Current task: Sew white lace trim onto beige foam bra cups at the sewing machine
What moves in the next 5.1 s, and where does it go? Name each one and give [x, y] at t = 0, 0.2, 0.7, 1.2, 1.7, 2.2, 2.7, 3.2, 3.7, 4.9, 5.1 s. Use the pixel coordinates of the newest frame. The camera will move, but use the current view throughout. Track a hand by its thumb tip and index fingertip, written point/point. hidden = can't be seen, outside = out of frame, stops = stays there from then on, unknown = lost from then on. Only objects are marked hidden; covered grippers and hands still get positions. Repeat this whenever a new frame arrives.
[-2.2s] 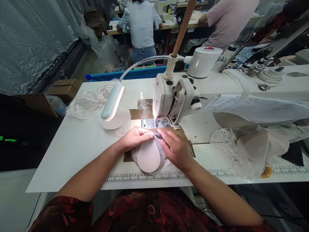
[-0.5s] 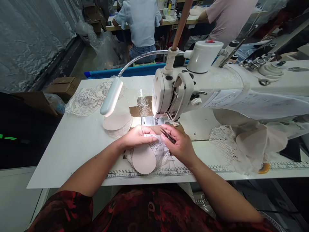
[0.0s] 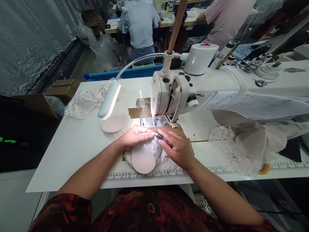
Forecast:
beige foam bra cup with white lace: [144, 157] [144, 157] [145, 157] [144, 160] [143, 160] [140, 157] [138, 158] [140, 156] [145, 150] [144, 136] [143, 135]
dark metal thread snips: [163, 139] [164, 138] [163, 137] [163, 140] [176, 151] [156, 152] [164, 137] [155, 133] [175, 136] [194, 134] [194, 134]
left hand: [155, 136]/[158, 135] [155, 136]/[158, 135] [155, 137]/[159, 138] [157, 140]/[157, 143] [155, 139]/[152, 143] [148, 131]/[143, 135] [149, 133]/[144, 138] [146, 129]/[145, 130] [141, 140]/[146, 133] [146, 134]/[156, 128] [146, 135]/[154, 131]
right hand: [161, 140]/[158, 130] [162, 139]/[159, 129] [161, 138]/[159, 129] [162, 140]/[158, 139] [170, 149]/[165, 150] [152, 158]/[150, 151] [159, 139]/[154, 136] [147, 136]/[143, 134] [168, 136]/[163, 134] [159, 135]/[157, 131] [159, 140]/[156, 138]

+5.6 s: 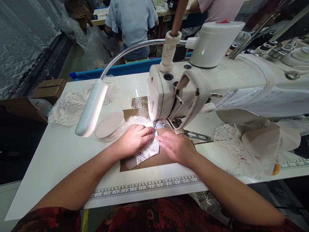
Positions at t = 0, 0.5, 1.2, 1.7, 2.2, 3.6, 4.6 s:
beige foam bra cup with white lace: [142, 141] [140, 140] [138, 133] [137, 129] [135, 124] [128, 120] [80, 160]
beige foam bra cup with white lace: [110, 125] [110, 125] [110, 125] [110, 125] [110, 125] [110, 125] [151, 158]
dark metal thread snips: [198, 137] [198, 137] [198, 137] [198, 137] [198, 137] [185, 132] [165, 150]
left hand: [150, 140]/[155, 136] [146, 139]/[155, 134] [146, 138]/[154, 132] [145, 134]/[153, 128] [143, 138]/[154, 135] [143, 132]/[142, 122] [147, 159]/[148, 146]
right hand: [161, 142]/[156, 141] [164, 139]/[157, 135] [164, 145]/[155, 142] [164, 140]/[155, 137] [166, 136]/[158, 130] [192, 139]/[185, 132] [156, 151]/[160, 152]

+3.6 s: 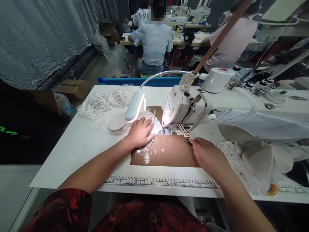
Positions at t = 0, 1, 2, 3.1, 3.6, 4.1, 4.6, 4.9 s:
beige foam bra cup with white lace: [147, 121] [124, 134] stops
beige foam bra cup with white lace: [119, 124] [155, 158] [156, 155] [156, 161] [155, 161] [155, 161] stops
dark metal thread snips: [191, 141] [174, 150] [181, 151] [164, 148] [165, 149] [165, 148] [164, 149] [161, 147]
left hand: [154, 134]/[154, 126] [158, 155]/[158, 146] [150, 147]/[148, 147] [156, 148]/[158, 148] [157, 147]/[159, 149] [156, 145]/[159, 146] [157, 146]/[158, 148] [158, 147]/[155, 152]
right hand: [197, 148]/[190, 141] [165, 150]/[168, 153] [174, 152]/[173, 155] [165, 151]/[161, 140] [165, 151]/[162, 140] [165, 151]/[162, 140] [164, 151]/[161, 140] [163, 152]/[159, 142]

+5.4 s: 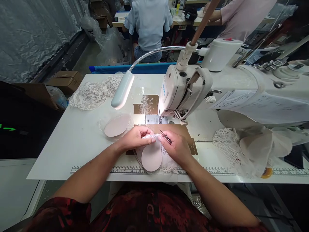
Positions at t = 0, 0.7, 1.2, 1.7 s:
dark metal thread snips: [166, 137] [160, 136] [159, 135] [165, 139]
left hand: [156, 140]/[154, 140] [154, 134]/[156, 138] [156, 135]/[153, 143] [158, 137]/[154, 142]
right hand: [159, 136]/[161, 140] [160, 139]/[158, 129] [160, 139]/[157, 131] [159, 139]/[158, 139]

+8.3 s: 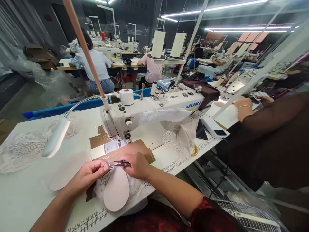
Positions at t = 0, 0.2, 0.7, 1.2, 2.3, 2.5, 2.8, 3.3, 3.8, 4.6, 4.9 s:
beige foam bra cup with white lace: [116, 189] [115, 187] [111, 187] [110, 188] [111, 185] [113, 184] [114, 185] [114, 174] [113, 168] [113, 169] [110, 168]
dark metal thread snips: [122, 164] [123, 163] [129, 157] [119, 163] [133, 150] [140, 148] [148, 147] stops
left hand: [108, 167]/[104, 175] [107, 165]/[103, 173] [104, 163]/[101, 172] [104, 163]/[102, 170] [101, 161]/[103, 157] [103, 175]/[107, 167] [106, 174]/[110, 169] [108, 159]/[109, 153] [109, 148]/[111, 146] [115, 159]/[117, 148] [113, 157]/[117, 146]
right hand: [122, 166]/[119, 164] [122, 164]/[120, 163] [122, 160]/[119, 154] [114, 165]/[114, 165] [127, 153]/[126, 149] [133, 150]/[132, 148] [117, 164]/[117, 164] [124, 156]/[129, 159] [122, 158]/[123, 158] [123, 155]/[122, 154] [122, 155]/[120, 151]

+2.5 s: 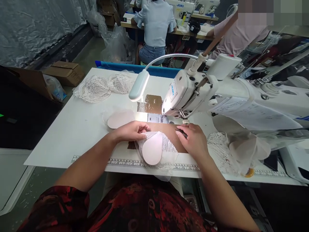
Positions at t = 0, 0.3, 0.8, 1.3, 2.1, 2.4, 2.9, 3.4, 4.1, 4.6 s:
beige foam bra cup with white lace: [153, 148] [154, 150] [155, 142] [153, 136] [152, 137] [150, 134] [150, 132] [148, 130] stops
dark metal thread snips: [182, 133] [193, 136] stops
left hand: [148, 138]/[151, 132] [151, 138]/[153, 135] [153, 126]/[154, 122] [156, 117]/[157, 116] [157, 130]/[161, 121] [156, 127]/[161, 119] [160, 129]/[162, 126] [155, 126]/[161, 126] [154, 128]/[163, 126] [155, 127]/[162, 124]
right hand: [177, 131]/[175, 128] [160, 135]/[158, 134] [169, 132]/[172, 137] [164, 132]/[162, 133] [164, 130]/[163, 128] [164, 129]/[162, 126] [166, 132]/[161, 132] [167, 133]/[161, 132] [169, 130]/[161, 125] [169, 130]/[162, 123]

